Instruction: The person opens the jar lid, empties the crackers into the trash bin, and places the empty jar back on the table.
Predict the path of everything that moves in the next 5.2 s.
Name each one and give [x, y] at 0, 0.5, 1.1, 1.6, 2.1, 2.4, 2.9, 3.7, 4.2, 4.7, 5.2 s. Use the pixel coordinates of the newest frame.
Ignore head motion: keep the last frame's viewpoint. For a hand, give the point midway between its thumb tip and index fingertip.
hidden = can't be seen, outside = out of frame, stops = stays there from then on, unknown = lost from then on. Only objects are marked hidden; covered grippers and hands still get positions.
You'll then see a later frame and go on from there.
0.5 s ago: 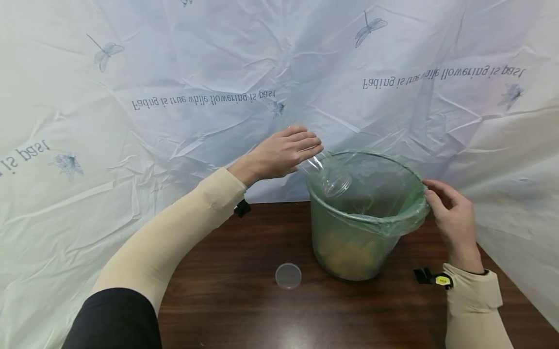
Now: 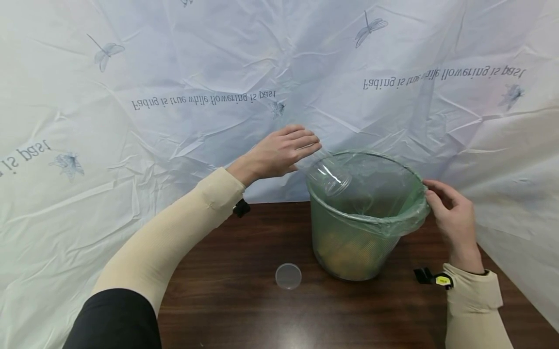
clear plastic jar: [321, 168] [319, 166] [317, 165] [312, 165] [306, 162] [301, 163] [298, 163] [291, 166] [290, 165] stops
left hand: [310, 156] [309, 155] [305, 155] [301, 158] [295, 156] [292, 158] [288, 161] [280, 164] [279, 164] stops

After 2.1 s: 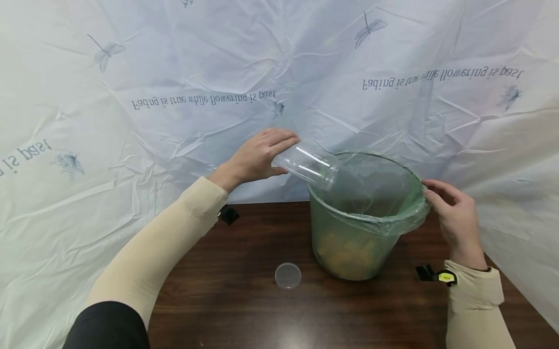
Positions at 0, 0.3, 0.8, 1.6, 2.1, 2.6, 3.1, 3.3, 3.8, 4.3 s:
clear plastic jar: [306, 162] [301, 162] [298, 163] [291, 165] [290, 165] [288, 166] [286, 166] [284, 166] [281, 167] [279, 167]
left hand: [295, 156] [292, 157] [288, 160] [280, 164] [279, 164] [277, 164] [275, 166] [274, 166] [271, 168] [268, 170]

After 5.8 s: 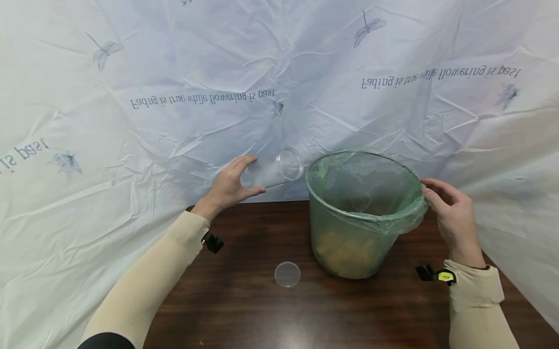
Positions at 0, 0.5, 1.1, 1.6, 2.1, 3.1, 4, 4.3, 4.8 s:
clear plastic jar: [272, 170] [270, 171] [269, 173] [267, 175] [265, 177] [263, 183] [260, 188] stops
left hand: [262, 175] [261, 178] [261, 182] [259, 184] [258, 187] [257, 193] [255, 200] stops

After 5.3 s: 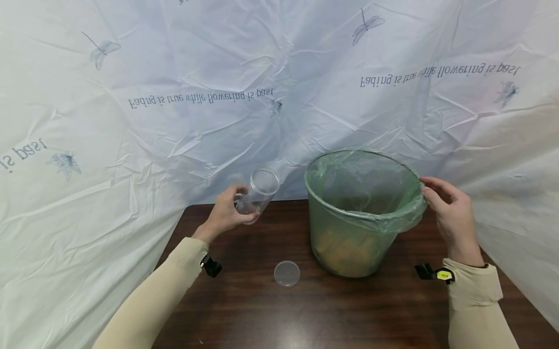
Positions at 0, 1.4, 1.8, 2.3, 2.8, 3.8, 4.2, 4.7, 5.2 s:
clear plastic jar: [257, 194] [257, 201] [258, 204] [259, 207] [259, 208] [258, 211] [257, 213] stops
left hand: [253, 205] [253, 211] [253, 213] [255, 216] [254, 217] [254, 221] [254, 222] stops

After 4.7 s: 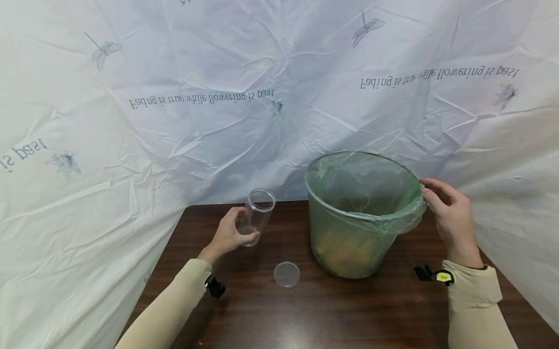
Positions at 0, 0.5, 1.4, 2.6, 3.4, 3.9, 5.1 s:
clear plastic jar: [256, 216] [253, 216] [251, 219] [249, 225] [249, 227] [249, 228] [247, 231]
left hand: [253, 225] [251, 224] [250, 227] [250, 232] [249, 233] [249, 235] [248, 238]

